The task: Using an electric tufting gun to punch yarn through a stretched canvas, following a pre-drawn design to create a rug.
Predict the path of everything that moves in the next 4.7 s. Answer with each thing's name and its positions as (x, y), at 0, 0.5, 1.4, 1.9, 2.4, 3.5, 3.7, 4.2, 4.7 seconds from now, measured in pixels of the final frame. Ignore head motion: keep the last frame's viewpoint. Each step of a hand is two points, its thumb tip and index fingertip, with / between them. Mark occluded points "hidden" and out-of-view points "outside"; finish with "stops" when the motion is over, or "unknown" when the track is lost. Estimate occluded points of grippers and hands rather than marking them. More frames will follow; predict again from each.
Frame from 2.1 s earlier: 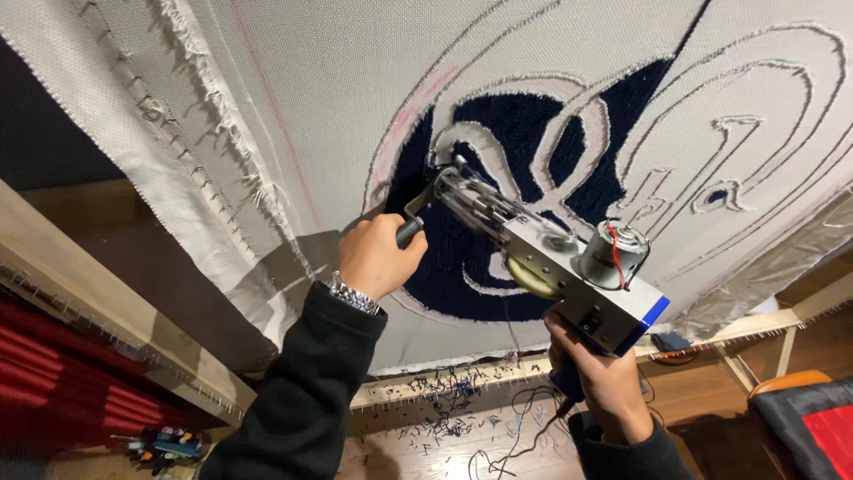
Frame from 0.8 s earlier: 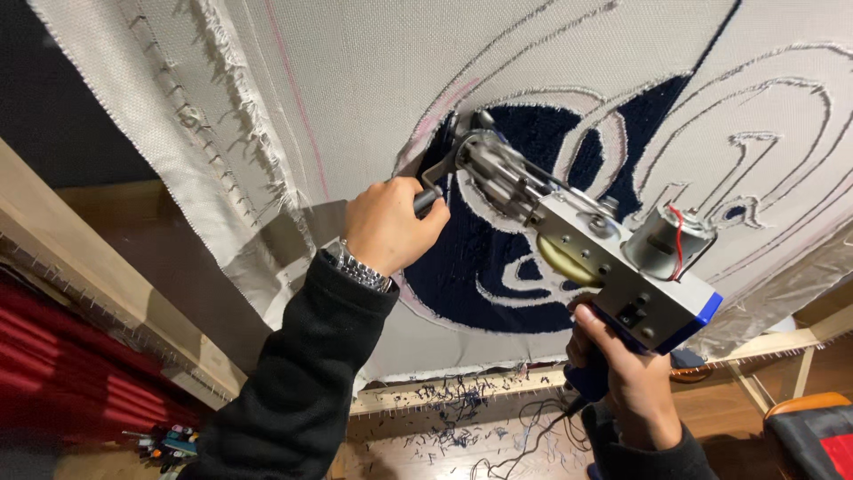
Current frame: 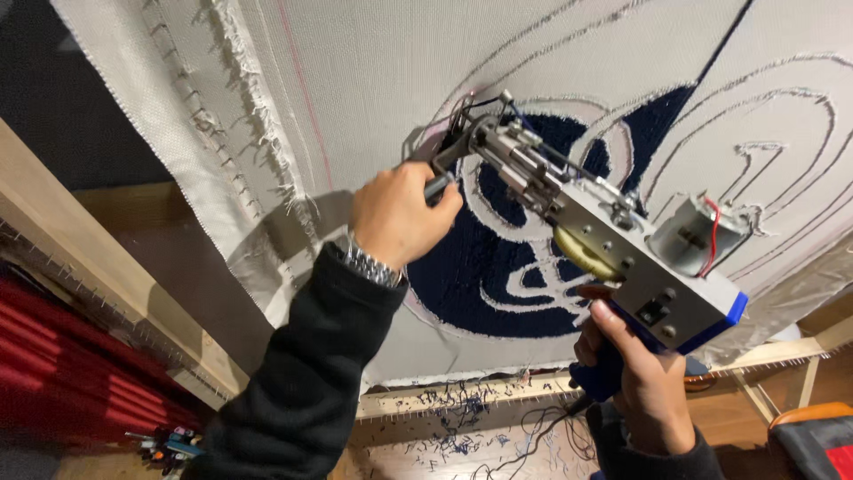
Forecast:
electric tufting gun: (602, 247) (652, 287) (655, 358) (634, 352) (613, 349) (583, 320) (572, 315) (594, 336) (655, 360)
navy yarn strand: hidden (530, 315) (524, 380) (507, 378) (504, 367) (484, 347) (482, 339) (497, 345) (491, 367)
left hand: (453, 191)/(435, 217) (531, 267)/(555, 245) (544, 348)/(551, 351) (527, 356)/(530, 361) (523, 344)/(528, 344) (509, 315)/(505, 319) (506, 305)/(509, 304) (515, 324)/(517, 320) (452, 239)/(462, 243)
right hand: (600, 310)/(587, 297) (654, 362)/(629, 344) (661, 437)/(667, 447) (643, 431)/(650, 444) (620, 419)/(629, 437) (582, 385)/(598, 412) (579, 380)/(587, 383) (608, 411)/(622, 423) (657, 430)/(678, 455)

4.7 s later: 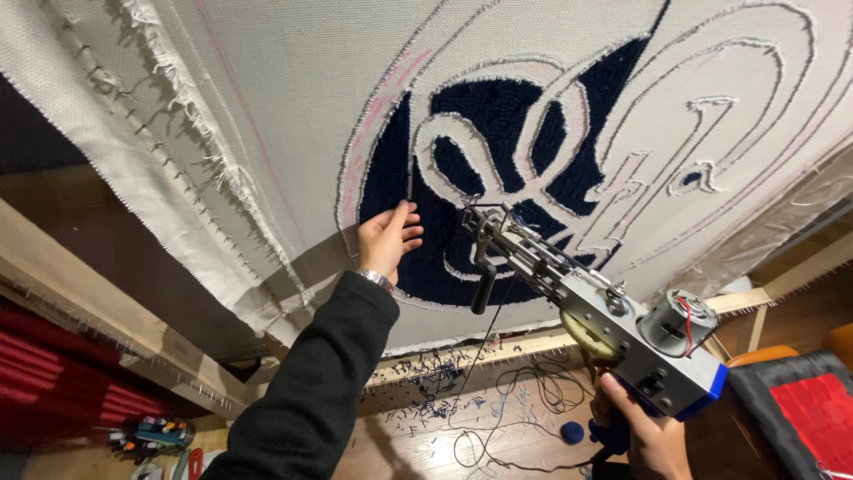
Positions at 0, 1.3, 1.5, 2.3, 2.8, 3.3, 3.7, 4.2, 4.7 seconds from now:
electric tufting gun: (602, 317) (565, 303) (560, 304) (552, 297) (552, 294) (545, 291) (539, 283) (504, 274) (491, 269)
left hand: (405, 209)/(416, 213) (475, 297)/(484, 300) (479, 298)/(476, 284) (463, 294)/(432, 316) (465, 297)/(423, 317) (456, 287)/(440, 294) (452, 280)/(436, 273) (430, 258)/(409, 271) (402, 251)/(370, 267)
right hand: (603, 383)/(622, 404) (574, 371)/(580, 381) (568, 369)/(578, 385) (574, 360)/(553, 359) (574, 364)/(551, 362) (548, 358)/(552, 361) (539, 352)/(555, 362) (501, 337)/(514, 315) (495, 349)/(506, 346)

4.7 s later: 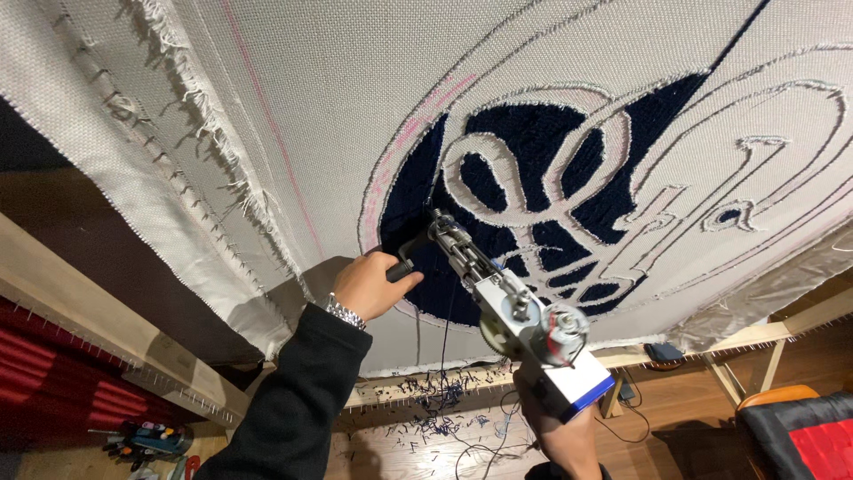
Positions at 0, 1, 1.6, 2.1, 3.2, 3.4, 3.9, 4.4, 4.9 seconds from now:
electric tufting gun: (517, 307) (532, 301) (531, 303) (526, 296) (544, 284) (546, 283) (555, 280) (564, 273) (573, 260)
left hand: (423, 281)/(389, 298) (411, 266)/(387, 289) (407, 264)/(387, 284) (403, 259)/(383, 279) (403, 246)/(381, 267) (403, 243)/(379, 264) (404, 235)/(382, 257) (406, 225)/(384, 246) (402, 211)/(384, 232)
right hand: (518, 392)/(528, 389) (535, 378)/(531, 371) (532, 382)/(543, 383) (525, 379)/(526, 371) (545, 373)/(545, 354) (548, 369)/(544, 354) (553, 365)/(548, 351) (558, 364)/(556, 348) (564, 354)/(558, 338)

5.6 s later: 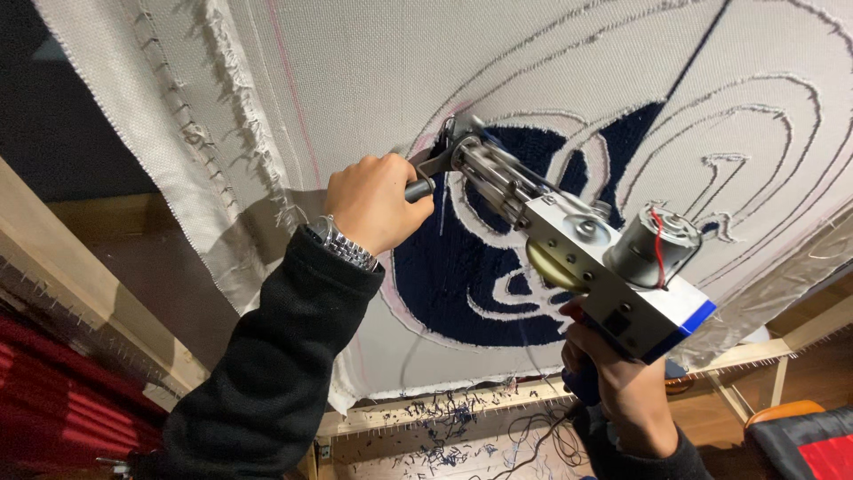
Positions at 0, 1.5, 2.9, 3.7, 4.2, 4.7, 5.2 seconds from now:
electric tufting gun: (576, 245) (662, 342) (737, 423) (695, 383) (672, 374) (585, 357) (567, 343)
navy yarn strand: hidden (542, 372) (561, 434) (544, 419) (524, 405) (493, 378) (468, 361)
left hand: (424, 203)/(405, 218) (542, 310)/(531, 293) (611, 400)/(606, 397) (569, 373)/(581, 375) (549, 374)/(551, 374) (510, 335)/(500, 334) (493, 322)/(489, 326)
right hand: (572, 332)/(569, 319) outside/(666, 415) outside/(759, 477) outside/(729, 448) (781, 469)/(704, 440) (606, 428)/(614, 426) (580, 409)/(574, 415)

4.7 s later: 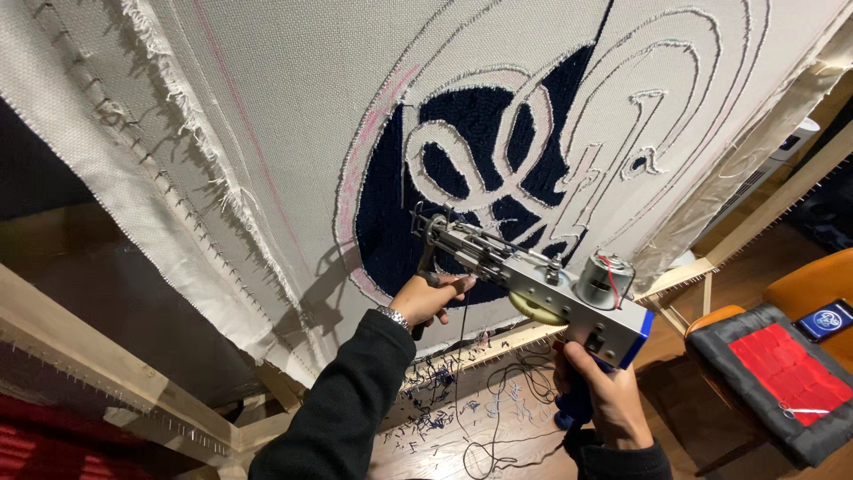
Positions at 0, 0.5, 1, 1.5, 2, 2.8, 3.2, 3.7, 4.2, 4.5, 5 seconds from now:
electric tufting gun: (544, 291) (526, 281) (523, 286) (500, 281) (507, 254) (498, 261) (501, 258) (493, 264) (497, 265) (486, 270) (484, 264)
navy yarn strand: (464, 323) (437, 311) (437, 302) (422, 291) (428, 278) stops
left hand: (474, 283)/(464, 286) (457, 274)/(453, 281) (455, 272)/(453, 282) (438, 258)/(440, 268) (424, 254)/(412, 268) (402, 249)/(385, 273) (400, 247)/(385, 270) (395, 245)/(380, 266) (397, 243)/(381, 265) (393, 245)/(377, 266) (392, 241)/(374, 261)
right hand: (569, 348)/(575, 347) (545, 336)/(540, 344) (543, 339)/(537, 346) (510, 343)/(531, 313) (520, 298)/(522, 319) (515, 335)/(513, 321) (518, 331)/(514, 318) (507, 341)/(506, 337) (513, 342)/(518, 342) (510, 344)/(518, 318) (508, 342)/(516, 319)

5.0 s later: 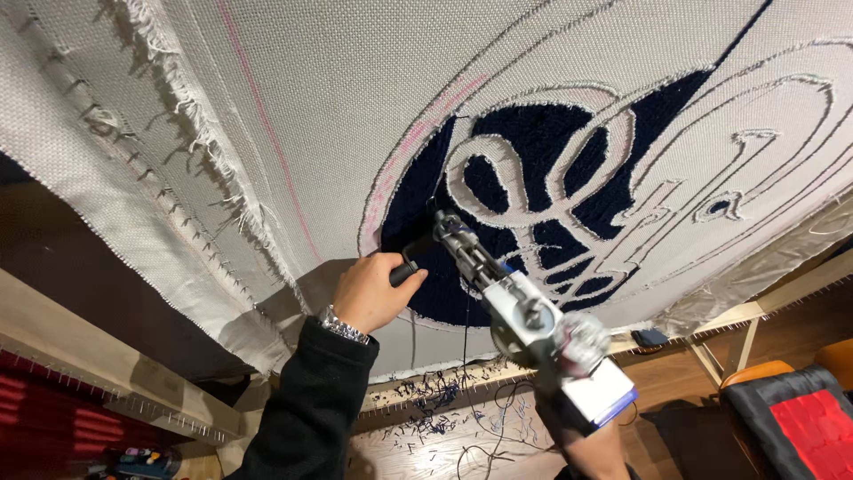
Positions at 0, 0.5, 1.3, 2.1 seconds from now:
electric tufting gun: (526, 315) (549, 335) (547, 322) (553, 310)
left hand: (425, 278)/(402, 298) (439, 290)/(419, 313) (435, 285)/(413, 309) (435, 272)/(415, 297)
right hand: (539, 404)/(551, 377) (565, 418)/(550, 394) (544, 393)/(556, 421) (550, 386)/(550, 376)

